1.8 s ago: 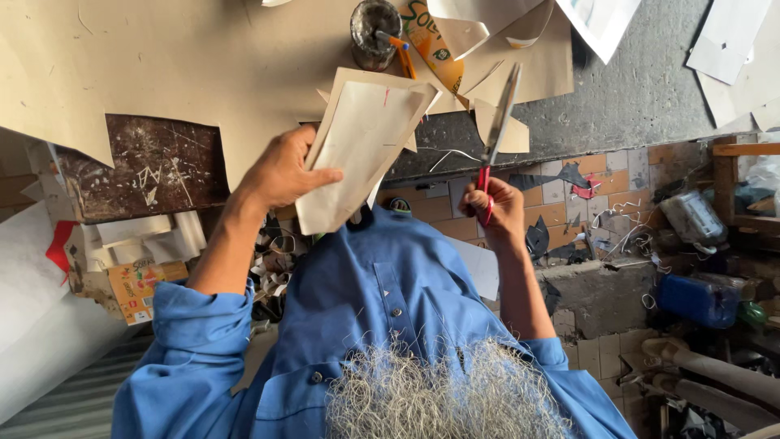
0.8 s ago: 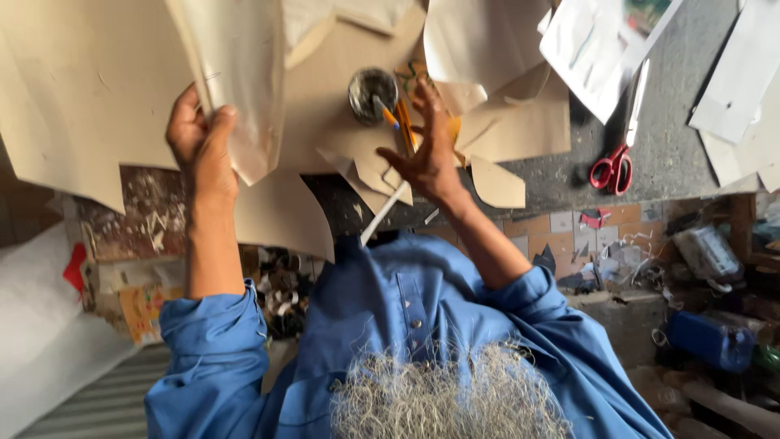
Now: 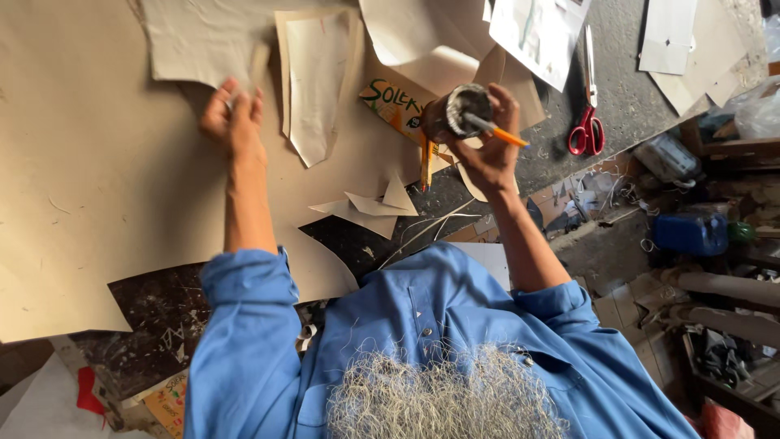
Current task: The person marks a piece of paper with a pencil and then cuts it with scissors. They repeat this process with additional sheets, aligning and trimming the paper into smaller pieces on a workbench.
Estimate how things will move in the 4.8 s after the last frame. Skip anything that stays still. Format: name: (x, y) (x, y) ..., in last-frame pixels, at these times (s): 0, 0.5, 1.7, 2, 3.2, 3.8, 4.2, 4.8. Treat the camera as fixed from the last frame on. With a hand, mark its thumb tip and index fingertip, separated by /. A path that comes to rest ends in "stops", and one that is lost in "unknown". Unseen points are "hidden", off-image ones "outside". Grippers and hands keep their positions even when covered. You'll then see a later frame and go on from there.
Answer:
red-handled scissors: (589, 107) (589, 107) (589, 107) (589, 107) (589, 107) (592, 129) (592, 162) (421, 197)
glue can: (458, 115) (678, 97) (665, 106) stops
orange-handled glue brush: (494, 129) (727, 121) (699, 126) stops
bunch of yellow and orange pencils: (425, 161) (425, 161) (428, 176) (452, 216) (574, 128) (559, 81) stops
white pattern piece on beige card backing: (317, 83) (368, 68) (329, 89) stops
creased white paper pattern: (420, 34) (420, 34) (420, 34) (420, 34) (316, 151) (227, 132) (217, 135) (211, 125)
white paper pattern with curved edge: (205, 39) (299, 45) stops
yellow printed card piece: (400, 112) (400, 112) (365, 201) (364, 259) hidden hidden hidden hidden
rounded beige card scrap: (475, 183) (475, 183) (433, 197) (424, 222) hidden hidden hidden hidden
pointed beige card scraps: (372, 207) (372, 207) (279, 234) hidden hidden hidden hidden hidden
left hand: (245, 91)/(233, 76) (370, 137)/(383, 115) (373, 221)/(355, 182) (385, 280)/(366, 252) (227, 188)/(198, 151) (231, 130)/(170, 96) (236, 136)/(183, 97) (247, 129)/(177, 86)
right hand: (440, 137)/(489, 86) (654, 98)/(730, 96) (446, 196)/(437, 175) (462, 218)/(464, 209) (559, 157)/(571, 135) (575, 164)/(590, 151) (592, 175)/(590, 185) (432, 212)/(447, 221)

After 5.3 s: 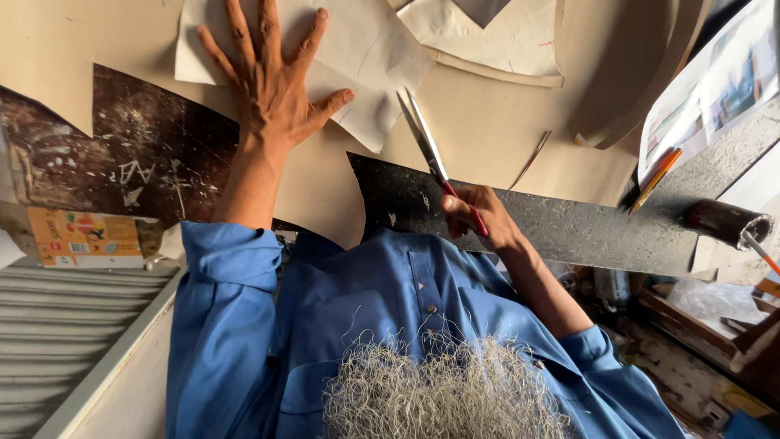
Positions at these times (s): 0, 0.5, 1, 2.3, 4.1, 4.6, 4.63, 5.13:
red-handled scissors: (444, 182) (435, 178) (461, 199) (413, 165) (417, 157) stops
creased white paper pattern: (314, 63) (311, 69) (311, 53) (320, 47) (323, 40) (326, 37) stops
left hand: (355, 97)/(323, 15) (351, 90)/(312, 11) (304, 76)/(262, 23) (301, 137)/outside (304, 131)/(206, 7) unknown
right hand: (451, 203)/(457, 226) (441, 197)/(450, 218) (467, 215)/(470, 227) (418, 180)/(438, 193) (426, 171)/(443, 182) (427, 168)/(445, 178) (428, 168)/(445, 178) (421, 171)/(444, 180)

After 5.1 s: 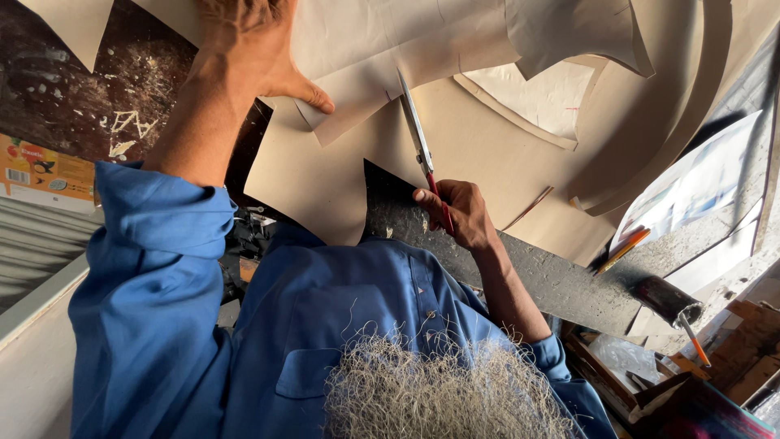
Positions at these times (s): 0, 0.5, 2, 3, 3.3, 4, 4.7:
red-handled scissors: (428, 171) (428, 169) (423, 143) (409, 134) (407, 118) (402, 101) (399, 79)
creased white paper pattern: (388, 46) (387, 44) (393, 50) (386, 61) (385, 62) (383, 64) (370, 57)
right hand: (416, 193)/(428, 212) (415, 192)/(428, 210) (414, 162)/(427, 187) (395, 140)/(408, 173) (395, 125)/(408, 159) (384, 103)/(399, 141) (388, 87)/(398, 119)

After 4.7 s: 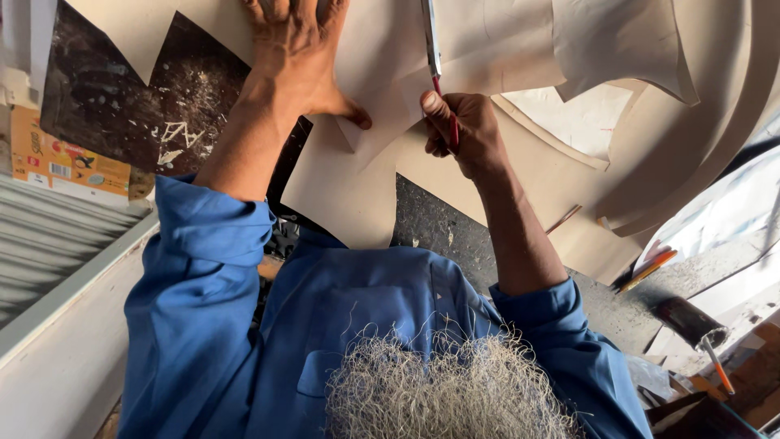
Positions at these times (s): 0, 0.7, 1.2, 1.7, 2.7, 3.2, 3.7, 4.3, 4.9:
red-handled scissors: (435, 76) (507, 93) stops
glue can: (691, 323) (691, 323) (677, 391) (596, 311) (586, 271) (616, 231) stops
orange-handled glue brush: (718, 366) (718, 366) (659, 356) (596, 346) (697, 386) (681, 417) (666, 336) (482, 86) (456, 52)
creased white paper pattern: (414, 59) (382, 22) (408, 7) (467, 115) (467, 115) (467, 115) (549, 194) (441, 52) (445, 65)
left hand: (360, 122)/outside (419, 118)/outside (424, 61)/outside (598, 353)/(651, 302) (591, 304)/(614, 259) (536, 257)/(561, 211) (531, 145)/(519, 158) (373, 50)/(353, 29) (358, 44)/(349, 41)
right hand: (436, 99)/(438, 129) (467, 188)/(483, 169) (683, 390)/(700, 426) (582, 346)/(642, 335) (722, 418)/(714, 410) outside (712, 392)/(682, 366) (512, 87)/(493, 93) (455, 24)/(461, 61)

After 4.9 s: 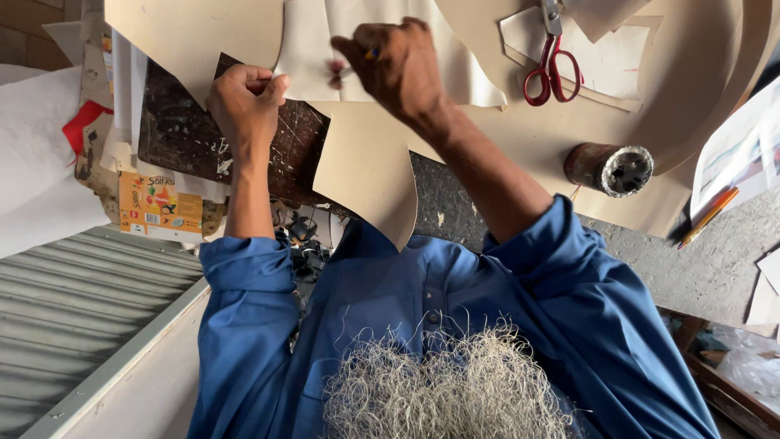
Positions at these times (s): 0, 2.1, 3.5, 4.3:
glue can: (609, 168) (609, 168) (735, 180) (667, 138)
orange-handled glue brush: (356, 59) (395, 6) hidden hidden
creased white paper pattern: (378, 55) (326, 46) (428, 42) (505, 111)
left hand: (280, 77)/(271, 77) (197, 48)/(196, 42) (496, 85)/(508, 77) (422, 119)/(394, 109)
right hand: (336, 39)/(362, 67) (391, 1)/outside (695, 144)/(745, 146) (570, 145)/(585, 136)

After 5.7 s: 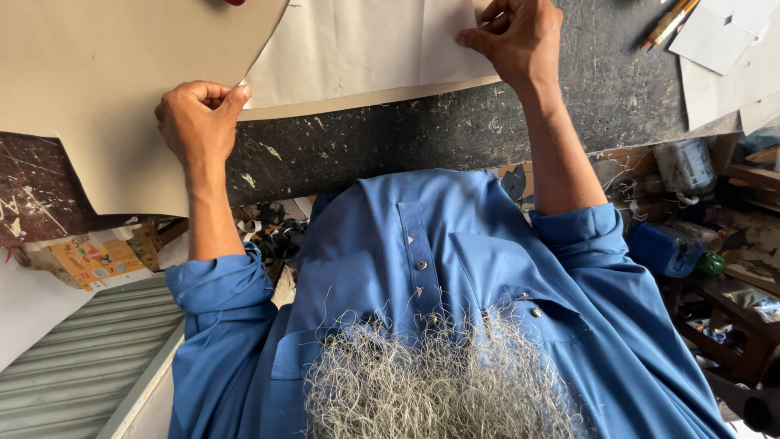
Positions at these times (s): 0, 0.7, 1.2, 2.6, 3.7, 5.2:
bunch of yellow and orange pencils: (669, 24) (669, 24) (669, 24) (673, 71) (554, 115) (525, 70)
creased white paper pattern: (363, 46) (372, 49) (391, 47) (355, 68) (376, 69) (376, 69)
left hand: (245, 90)/(231, 101) (318, 76)/(315, 37) (311, 116)/(255, 57) (463, 89)/(475, 30) (480, 106)/(487, 39) (479, 103)/(494, 33)
right hand: (463, 35)/(484, 23) (434, 59)/(434, 34) (438, 79)/(482, 9) (690, 72)/(688, 70) (555, 129)/(616, 76) (519, 47)/(533, 26)

